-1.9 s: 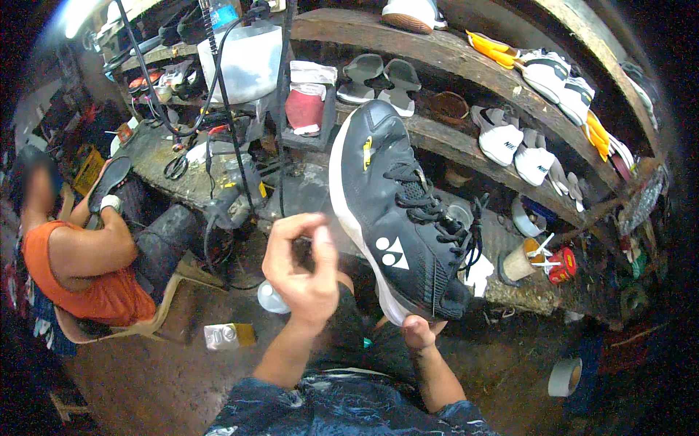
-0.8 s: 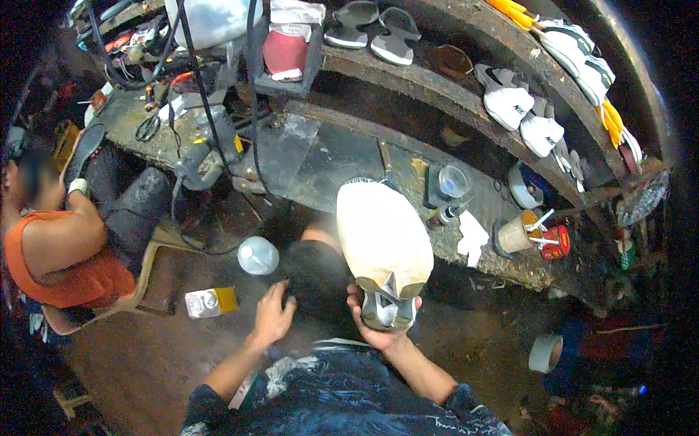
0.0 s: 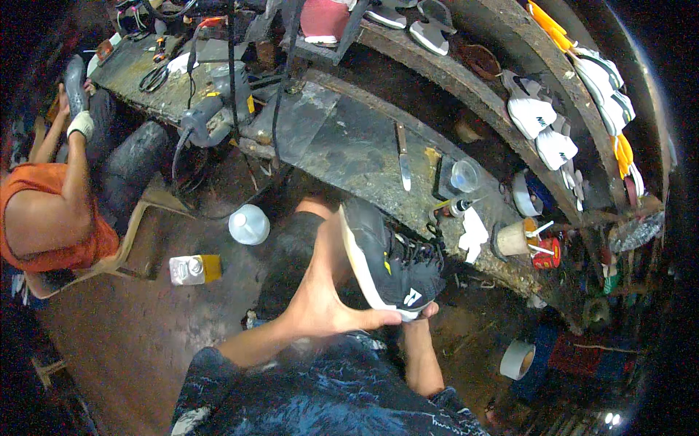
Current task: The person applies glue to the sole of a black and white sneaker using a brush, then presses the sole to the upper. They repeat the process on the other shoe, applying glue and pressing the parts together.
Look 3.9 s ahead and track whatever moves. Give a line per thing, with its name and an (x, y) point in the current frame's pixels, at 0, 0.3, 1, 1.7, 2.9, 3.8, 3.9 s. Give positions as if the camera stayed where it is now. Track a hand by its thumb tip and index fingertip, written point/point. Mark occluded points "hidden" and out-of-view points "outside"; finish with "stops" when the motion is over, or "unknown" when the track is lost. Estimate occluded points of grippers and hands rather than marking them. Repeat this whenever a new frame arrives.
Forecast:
black sneaker with white sole: (391, 259) (361, 240) (366, 215) (382, 231) (382, 236) (374, 210) (372, 211)
left hand: (393, 322)/(356, 207) (352, 259)/(320, 197) (309, 228)/(309, 181) (375, 279)/(312, 193) (377, 277)/(316, 195) (372, 258)/(298, 188) (371, 257)/(297, 188)
right hand: (431, 306)/(409, 253) (430, 299)/(408, 255) (433, 268)/(390, 253) (424, 318)/(425, 271) (421, 322)/(429, 274) (431, 279)/(378, 262) (430, 279)/(377, 263)

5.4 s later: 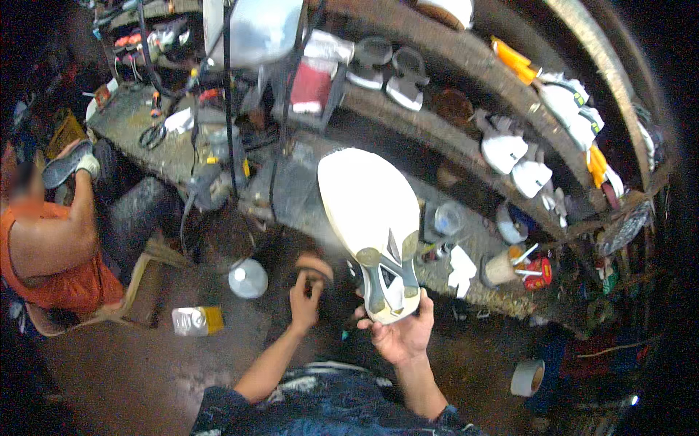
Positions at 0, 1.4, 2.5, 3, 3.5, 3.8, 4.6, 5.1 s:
black sneaker with white sole: (374, 231) outside outside outside hidden hidden hidden hidden
black sneaker with brown gum sole: (446, 11) (446, 11) (446, 11) (494, 24) (413, 213) (380, 229) (349, 214) (349, 214)
left hand: (317, 282)/(315, 282) (298, 267)/(311, 264) (323, 293)/(296, 266) (296, 284)/(298, 282) (305, 287)/(303, 286) (295, 287)/(299, 292) (356, 309)/(345, 302) (364, 336)/(358, 319)
right hand: (428, 287)/(379, 275) (291, 185)/(322, 152) (402, 28)/(466, 22) (477, 32)/(512, 47) (484, 283)/(458, 248) (422, 278)/(412, 253) (357, 313)/(362, 305) (367, 336)/(363, 329)

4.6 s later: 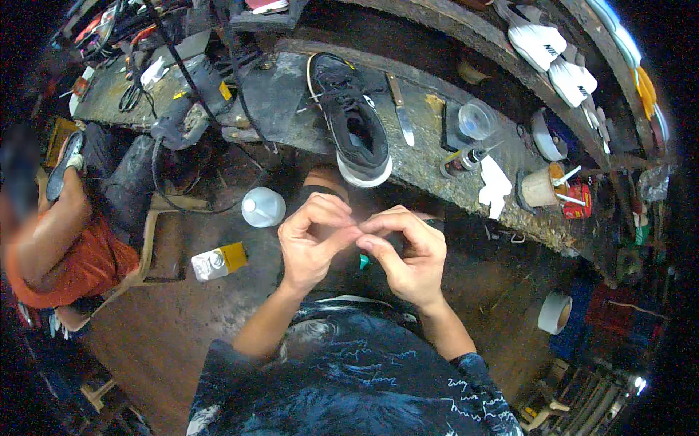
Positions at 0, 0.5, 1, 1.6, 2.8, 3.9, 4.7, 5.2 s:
black sneaker with brown gum sole: (349, 118) (349, 118) (349, 118) (349, 118) (345, 251) (329, 267) (315, 269) (326, 270)
small glue bottle with needle nozzle: (462, 162) (462, 162) (462, 162) (462, 162) (462, 162) (471, 204) (381, 270) (388, 266)
left hand: (361, 237)/(346, 228) (376, 267)/(369, 246) (396, 264)/(393, 229) (360, 179)/(349, 142) (299, 241)/(286, 208) (336, 272)/(330, 224) (297, 257)/(288, 215) (322, 265)/(309, 221)
right hand: (360, 244)/(366, 232) (379, 268)/(375, 259) (407, 261)/(398, 267) (446, 246)/(428, 257) (380, 264)/(343, 189) (456, 199)/(467, 185) (367, 281)/(373, 259) (373, 281)/(380, 250)

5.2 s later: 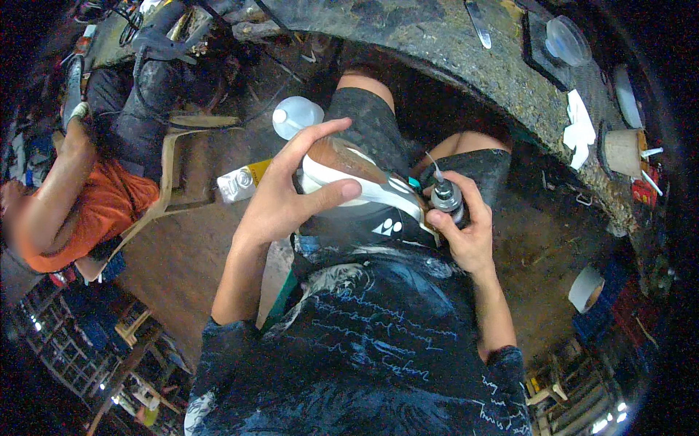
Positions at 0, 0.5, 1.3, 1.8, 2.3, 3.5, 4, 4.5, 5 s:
black sneaker with brown gum sole: (366, 196) (387, 205) (386, 214) (389, 212) (389, 215) (390, 217) (392, 218) (407, 219) (398, 218)
small glue bottle with needle nozzle: (447, 201) (461, 199) (509, 242) (513, 252) (511, 251) (512, 251) (512, 254) (522, 264) (523, 265)
left hand: (361, 192)/(346, 130) (395, 222)/(389, 149) (405, 210)/(388, 150) (408, 232)/(399, 167) (408, 234)/(402, 168) (402, 234)/(397, 171) (403, 237)/(398, 174) (431, 242)/(422, 182) (410, 234)/(402, 159)
right hand: (425, 217)/(437, 177) (441, 211)/(456, 171) (484, 250)/(525, 207) (498, 262)/(532, 216) (506, 264)/(532, 215) (510, 267)/(533, 218) (509, 269)/(531, 220) (509, 276)/(544, 230) (505, 266)/(538, 226)

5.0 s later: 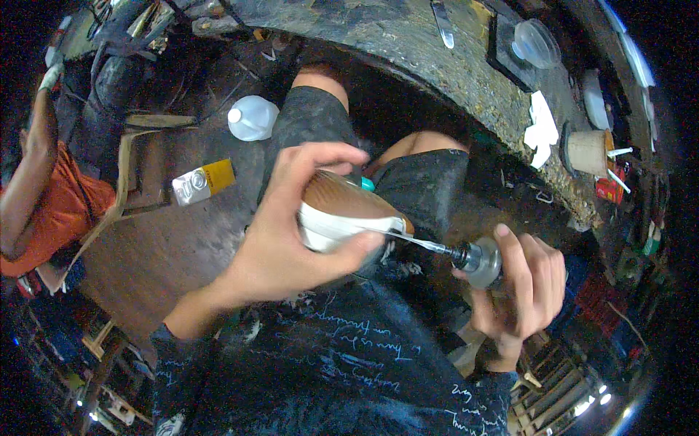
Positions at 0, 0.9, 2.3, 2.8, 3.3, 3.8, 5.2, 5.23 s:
black sneaker with brown gum sole: (349, 218) (311, 198) (312, 202) (309, 202) (334, 196) (332, 199) (311, 200) (311, 200)
small glue bottle with needle nozzle: (483, 263) (390, 212) (380, 211) (380, 212) (467, 34) outside outside outside
knife with wooden handle: (441, 20) (441, 20) (441, 20) (441, 20) (441, 20) hidden (358, 182) (358, 182)
left hand: (362, 233)/(354, 157) (277, 205)/(282, 124) (301, 192)/(286, 140) (298, 193)/(286, 140) (295, 179)/(290, 133) (298, 183)/(290, 137) (312, 199)/(293, 153) (312, 199)/(294, 153)
right hand: (464, 264)/(498, 223) (366, 229)/(380, 188) (376, 225)/(390, 188) (377, 226)/(391, 189) (423, 43)/(457, 32) (413, 7)/outside (346, 188)/(365, 175) (346, 188)/(365, 175)

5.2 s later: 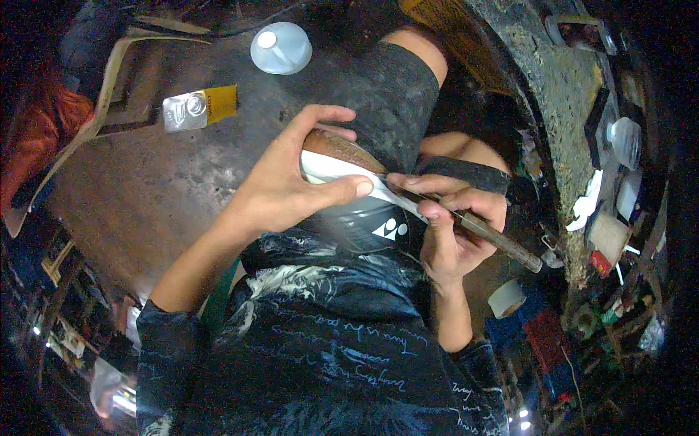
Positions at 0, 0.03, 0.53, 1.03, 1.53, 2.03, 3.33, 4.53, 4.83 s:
black sneaker with brown gum sole: (358, 187) (359, 188) (350, 186) (342, 180) (341, 179) (340, 178) (339, 179) (365, 184) (362, 183)
knife with wooden handle: (464, 220) (464, 220) (444, 241) (411, 249) (403, 250) (395, 246) (394, 240) (448, 262) (442, 261)
left hand: (364, 190)/(348, 117) (364, 190)/(349, 117) (367, 193)/(353, 121) (365, 188)/(350, 144) (358, 186)/(353, 140) (360, 182)/(349, 141) (357, 199)/(356, 140) (367, 200)/(364, 122) (369, 192)/(360, 120)
right hand: (422, 200)/(451, 195) (423, 201)/(451, 195) (394, 203)/(424, 204) (377, 204)/(402, 221) (378, 199)/(386, 190) (369, 195)/(395, 211) (369, 180)/(363, 184) (398, 232)/(429, 222) (390, 230)/(410, 212)

